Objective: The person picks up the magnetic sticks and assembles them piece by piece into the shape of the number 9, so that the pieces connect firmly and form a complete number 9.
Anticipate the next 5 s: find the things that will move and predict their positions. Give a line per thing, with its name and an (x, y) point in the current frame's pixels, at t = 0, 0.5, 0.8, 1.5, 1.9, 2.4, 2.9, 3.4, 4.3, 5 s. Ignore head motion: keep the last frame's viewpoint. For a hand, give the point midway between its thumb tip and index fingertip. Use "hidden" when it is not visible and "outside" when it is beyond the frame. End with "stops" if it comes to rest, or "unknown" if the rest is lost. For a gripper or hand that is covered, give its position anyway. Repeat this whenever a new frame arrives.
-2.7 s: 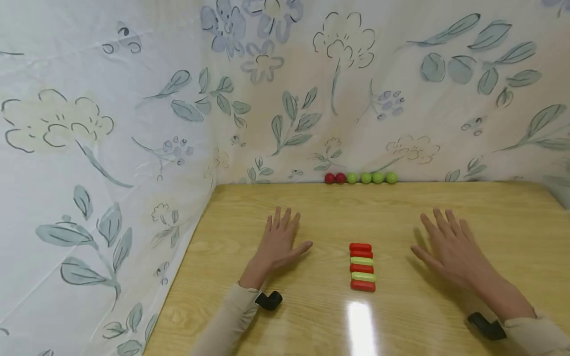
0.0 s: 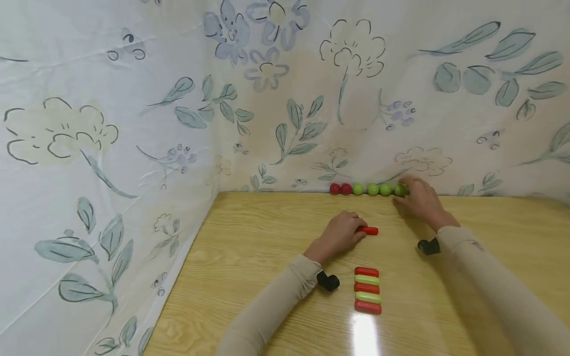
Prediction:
green magnetic ball: (400, 190) (401, 192) (398, 201) (385, 224) stops
red magnetic ball: (335, 189) (335, 189) (335, 189) (335, 189) (335, 189) (335, 189) (336, 187) (337, 187) (352, 217) (351, 219)
left hand: (369, 231) (369, 232) (368, 230) (369, 225) (369, 224) (347, 201) (337, 186) (341, 187) (357, 219) (357, 221)
right hand: (400, 190) (402, 193) (398, 201) (387, 225) stops

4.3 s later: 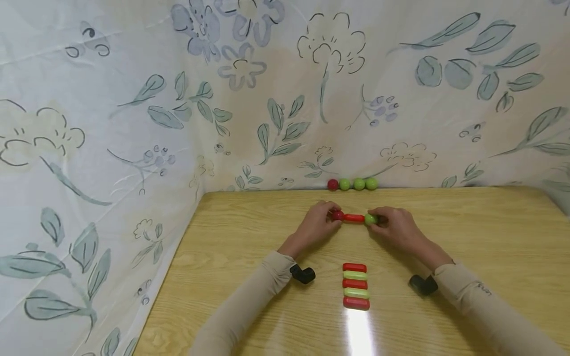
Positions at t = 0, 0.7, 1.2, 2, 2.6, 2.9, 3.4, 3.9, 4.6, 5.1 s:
red magnetic stick: (354, 267) (354, 267) (354, 267) (351, 266) (341, 241) (338, 234) stops
left hand: (343, 217) (343, 219) (343, 226) (357, 270) (346, 247) (341, 239) (341, 233) stops
right hand: (372, 220) (372, 220) (372, 220) (371, 221) (371, 220) (371, 220) (372, 221) (371, 221) (371, 216) (379, 209)

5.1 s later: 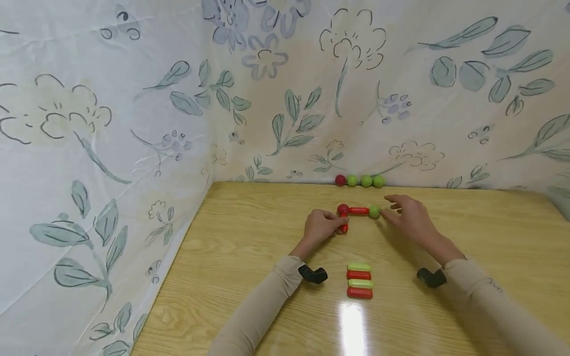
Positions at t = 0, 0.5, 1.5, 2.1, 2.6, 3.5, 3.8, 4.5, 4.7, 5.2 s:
green magnetic ball: (379, 181) (378, 181) (387, 186) (387, 209) (367, 232) (342, 237) stops
left hand: (347, 223) (347, 225) (346, 224) (345, 223) (344, 224) (344, 223) (344, 222) (342, 234) (343, 236) (345, 237)
right hand: (387, 204) (381, 179) (389, 186) (389, 210) (370, 234) (344, 239) (344, 238) (346, 238) (345, 238) (350, 250)

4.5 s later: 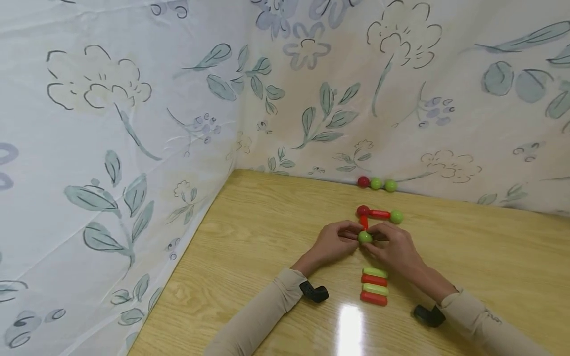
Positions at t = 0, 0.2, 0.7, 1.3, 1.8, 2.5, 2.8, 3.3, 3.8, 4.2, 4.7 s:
light green magnetic stick: (375, 272) (375, 272) (375, 272) (377, 267) (379, 266) (382, 254) (380, 246) stops
right hand: (368, 241) (368, 241) (372, 254) (379, 269) (381, 268) (386, 257) (383, 249) (383, 245) (382, 244) (373, 269) (381, 278)

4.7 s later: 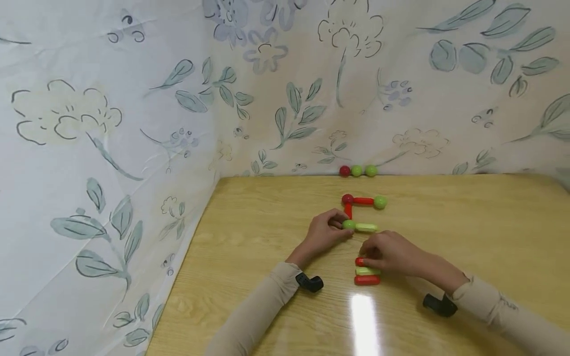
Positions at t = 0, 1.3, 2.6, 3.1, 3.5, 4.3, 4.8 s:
red magnetic stick: (367, 262) (388, 228) (383, 216) stops
right hand: (365, 262) (390, 227) (387, 213) (389, 211) (393, 203) (371, 171) (377, 172)

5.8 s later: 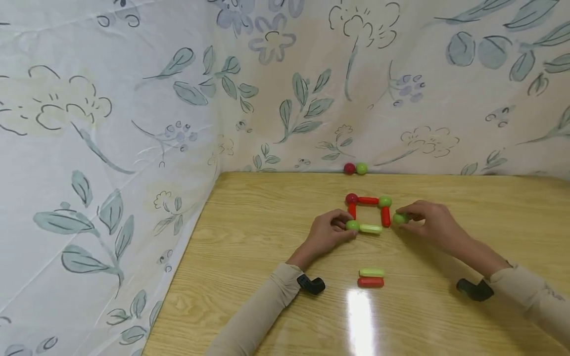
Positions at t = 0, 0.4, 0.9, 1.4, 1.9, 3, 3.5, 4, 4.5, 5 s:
green magnetic ball: (400, 219) (392, 228) (388, 229) stops
right hand: (402, 221) (395, 231) (391, 233) (394, 221) (388, 216) (390, 215) (394, 214) (375, 279) (368, 289) (374, 291)

